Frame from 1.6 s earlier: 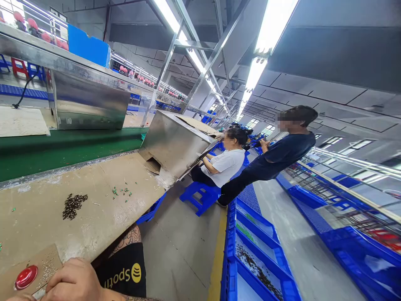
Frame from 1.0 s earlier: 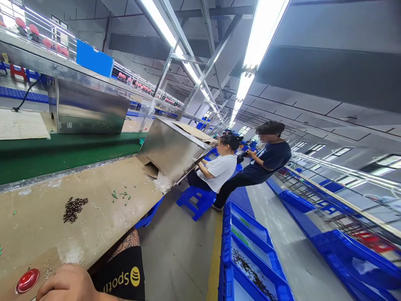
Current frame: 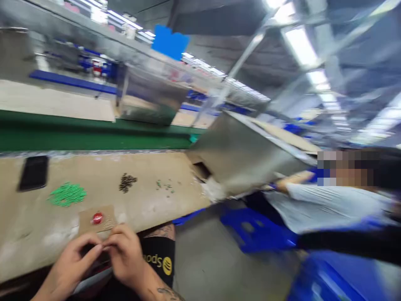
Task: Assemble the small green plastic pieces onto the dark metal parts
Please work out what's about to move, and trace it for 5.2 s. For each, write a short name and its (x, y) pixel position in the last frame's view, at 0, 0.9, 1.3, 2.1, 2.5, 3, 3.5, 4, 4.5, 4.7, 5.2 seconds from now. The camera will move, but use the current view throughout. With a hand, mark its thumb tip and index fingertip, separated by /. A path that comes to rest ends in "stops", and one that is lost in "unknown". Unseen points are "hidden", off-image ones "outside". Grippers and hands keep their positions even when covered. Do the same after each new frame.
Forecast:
small green plastic piece: hidden hidden hidden hidden hidden hidden hidden (97, 241) (99, 248) (99, 251) (101, 259)
small dark metal part: hidden (117, 218) (107, 221) (102, 224) (101, 223) (107, 221) (107, 214) (104, 239) (102, 248) (102, 251) hidden
left hand: (108, 245)/(103, 256) (77, 207)/(75, 209) (73, 205)/(74, 209) (67, 206)/(73, 205) (68, 206)/(73, 205) (68, 206)/(73, 205) (69, 208)/(74, 207) (98, 243)/(97, 245) (101, 251)/(100, 253) (102, 252)/(101, 254) (106, 252)/(102, 262)
right hand: (105, 250)/(99, 250) (121, 217)/(118, 219) (112, 219)/(108, 223) (106, 222)/(101, 226) (106, 222)/(102, 225) (111, 216)/(108, 220) (111, 213)/(108, 218) (109, 236)/(106, 240) (107, 245)/(102, 250) (106, 246)/(100, 251) (108, 250)/(100, 259)

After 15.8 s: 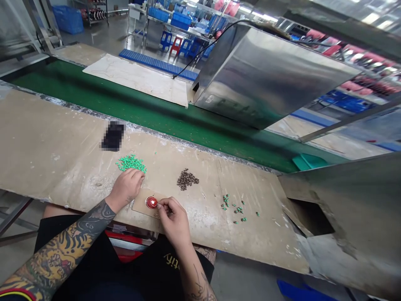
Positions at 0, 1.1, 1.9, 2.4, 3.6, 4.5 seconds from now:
small green plastic piece: hidden hidden (160, 224) (167, 240) (157, 228) hidden
small dark metal part: (157, 203) (157, 203) (165, 225) (171, 239) (159, 228) (158, 235)
left hand: (142, 177)/(144, 179) (143, 179)/(146, 180) (158, 222)/(158, 226) (169, 241)/(166, 243) (154, 227)/(155, 230) (152, 232)/(153, 239)
right hand: (160, 204)/(157, 208) (160, 206)/(157, 207) (168, 224)/(168, 226) (173, 240)/(173, 242) (160, 227)/(160, 232) (162, 234)/(158, 236)

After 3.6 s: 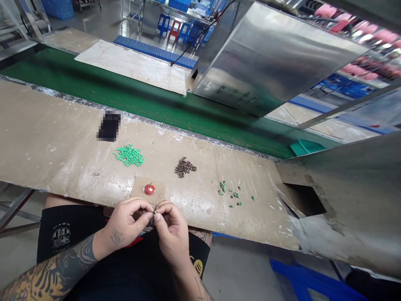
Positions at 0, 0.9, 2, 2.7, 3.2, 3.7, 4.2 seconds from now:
small green plastic piece: (154, 213) hidden (138, 197) (138, 197) (136, 197) (143, 208) (151, 221)
small dark metal part: (155, 213) (154, 220) (154, 193) (154, 192) (160, 193) (157, 207) (153, 222)
left hand: (150, 213)/(152, 216) (149, 217)/(150, 224) (136, 199)/(136, 199) (136, 197)/(136, 197) (134, 197)/(135, 198) (142, 208)/(142, 209) (153, 220)/(150, 222)
right hand: (157, 212)/(157, 217) (158, 219)/(155, 220) (158, 192)/(153, 194) (158, 190)/(152, 192) (164, 191)/(160, 194) (162, 206)/(159, 210) (157, 220)/(152, 224)

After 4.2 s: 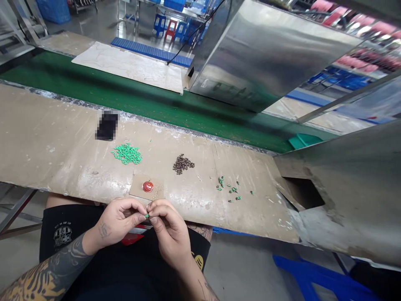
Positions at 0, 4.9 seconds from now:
right hand: (153, 215)/(149, 220) (197, 169)/(194, 169)

